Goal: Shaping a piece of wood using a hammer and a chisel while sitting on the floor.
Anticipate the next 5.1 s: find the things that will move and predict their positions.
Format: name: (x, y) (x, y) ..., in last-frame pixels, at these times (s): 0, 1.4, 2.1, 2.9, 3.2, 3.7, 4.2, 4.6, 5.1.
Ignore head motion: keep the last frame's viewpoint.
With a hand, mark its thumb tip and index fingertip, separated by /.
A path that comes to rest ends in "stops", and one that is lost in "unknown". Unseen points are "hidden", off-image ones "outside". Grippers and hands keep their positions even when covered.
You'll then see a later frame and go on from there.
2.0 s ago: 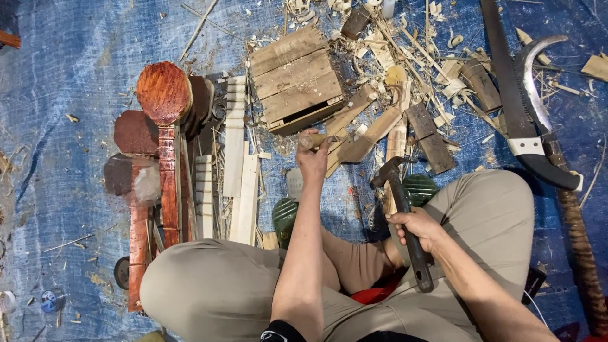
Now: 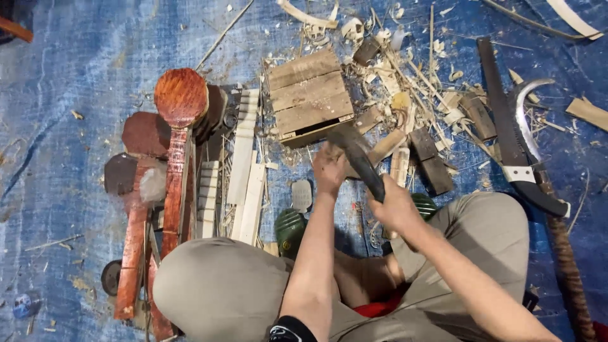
black-handled claw hammer: (371, 180) (410, 237) (403, 225) (372, 195) (388, 190) (411, 238) (409, 238) (408, 237) (397, 208)
wooden-handled chisel: hidden (322, 163) (342, 160) (341, 160) (341, 160) (326, 153) (329, 158) (333, 156) (344, 156)
left hand: (345, 151)/(336, 142) (332, 160)/(317, 155) (349, 161)/(341, 152) (337, 154)/(338, 148) (353, 160)/(342, 154) (339, 151)/(330, 143) (338, 153)/(327, 149) (345, 153)/(329, 139) (355, 155)/(349, 147)
right hand: (375, 200)/(378, 193) (398, 242)/(401, 241) (396, 242)/(400, 236) (373, 221)/(380, 209) (384, 204)/(390, 200) (400, 247)/(403, 247) (398, 245)/(401, 245) (396, 244)/(401, 244) (391, 229)/(400, 225)

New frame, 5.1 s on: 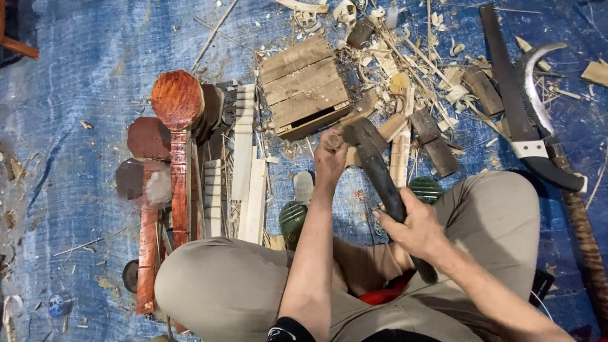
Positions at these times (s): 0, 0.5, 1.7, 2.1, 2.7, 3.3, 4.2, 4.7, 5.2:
black-handled claw hammer: (388, 193) (367, 183) (403, 220) (412, 218) (413, 217) (392, 194) (373, 181) (413, 217) (410, 215)
wooden-handled chisel: (334, 143) hidden (323, 147) (310, 163) (317, 152) (335, 146) (322, 150) (315, 152) (309, 167)
left hand: (345, 141)/(339, 134) (347, 141)/(341, 132) (332, 145)/(320, 136) (313, 160)/(299, 157) (329, 146)/(312, 141) (347, 143)/(340, 139) (346, 144)/(341, 142) (327, 147)/(316, 140) (305, 164)/(295, 164)
right hand: (383, 214)/(392, 210) (364, 205)/(376, 199) (396, 231)/(403, 223) (400, 227)/(404, 223) (400, 225)/(405, 222) (388, 219)/(395, 206) (376, 199)/(387, 183) (404, 223)/(408, 218) (401, 225)/(404, 219)

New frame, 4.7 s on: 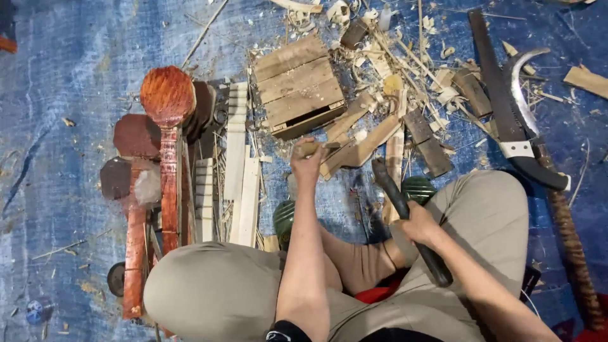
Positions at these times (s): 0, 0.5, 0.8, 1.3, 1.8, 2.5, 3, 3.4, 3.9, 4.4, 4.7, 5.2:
black-handled claw hammer: (407, 215) (403, 213) (405, 210) (405, 209) (405, 212) (361, 176) (360, 172) (402, 205) (405, 214) (409, 213) (405, 218) (375, 174)
wooden-handled chisel: (313, 148) (306, 164) (305, 153) (308, 149) (321, 144) hidden hidden (316, 139) (304, 160) (310, 147) (328, 141) hidden
left hand: (324, 144)/(314, 137) (302, 160)/(291, 161) (310, 149)/(295, 146) (318, 145)/(300, 142) (333, 139)/(317, 136) (339, 134)/(322, 136) (334, 137)/(317, 128) (324, 136)/(311, 132) (303, 158)/(300, 161) (323, 143)/(307, 138) (339, 137)/(329, 133) (340, 139)/(337, 136)
right hand: (398, 220)/(402, 215) (395, 222)/(398, 217) (396, 219)/(399, 215) (395, 219)/(399, 215) (395, 221)/(398, 217) (367, 195)/(371, 176) (363, 188)/(369, 180) (390, 216)/(395, 214) (395, 224)/(398, 224) (397, 222)/(402, 222) (393, 227)/(398, 224) (374, 192)/(382, 181)

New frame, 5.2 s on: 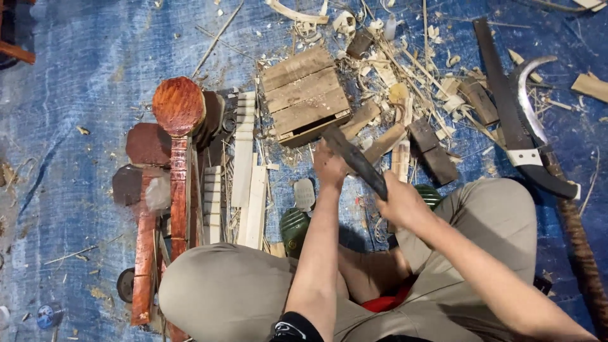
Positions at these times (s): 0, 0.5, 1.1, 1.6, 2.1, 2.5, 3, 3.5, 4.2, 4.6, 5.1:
black-handled claw hammer: (374, 181) (362, 170) (410, 229) (410, 221) (408, 219) (405, 220) (404, 219) (385, 195) (401, 212) (412, 224) (415, 226)
wooden-handled chisel: hidden hidden (314, 154) (308, 171) (311, 161) (312, 161) (320, 158) (324, 158) (318, 157) (312, 163) (308, 180)
left hand: (340, 148)/(337, 146) (333, 140)/(332, 134) (320, 148)/(305, 144) (304, 168)/(295, 168) (311, 155)/(301, 156) (322, 156)/(311, 155) (332, 154)/(320, 151) (333, 152)/(327, 149) (328, 153)/(317, 148) (320, 158)/(306, 154) (306, 177)/(298, 179)
right hand: (374, 199)/(381, 188) (364, 194)/(373, 184) (401, 238)/(404, 238) (399, 229)/(403, 230) (397, 228)/(400, 228) (395, 227)/(399, 228) (392, 226)/(397, 227) (382, 219)/(389, 208) (388, 222)/(396, 219) (402, 234)/(405, 233) (404, 233)/(408, 233)

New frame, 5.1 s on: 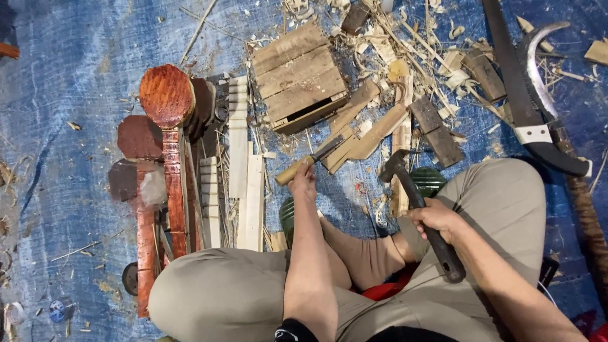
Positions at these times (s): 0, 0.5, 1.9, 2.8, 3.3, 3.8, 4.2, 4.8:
wooden-handled chisel: (308, 161) (309, 160) (305, 152) (304, 153) (313, 148) (306, 159) (308, 146) (311, 148)
left hand: (305, 159)/(298, 161) (303, 158)/(301, 165) (307, 142)/(295, 147) (304, 146)/(296, 153) (325, 136)/(306, 146) (302, 153)/(295, 162) (318, 141)/(302, 143) (322, 138)/(305, 147)

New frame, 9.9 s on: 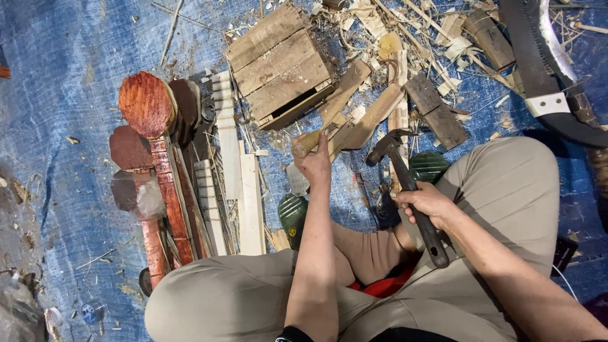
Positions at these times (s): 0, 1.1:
black-handled claw hammer: (409, 189) (352, 169)
left hand: (324, 129)/(308, 132) (324, 123)/(324, 124)
right hand: (395, 198)/(401, 197) (365, 184)/(370, 171)

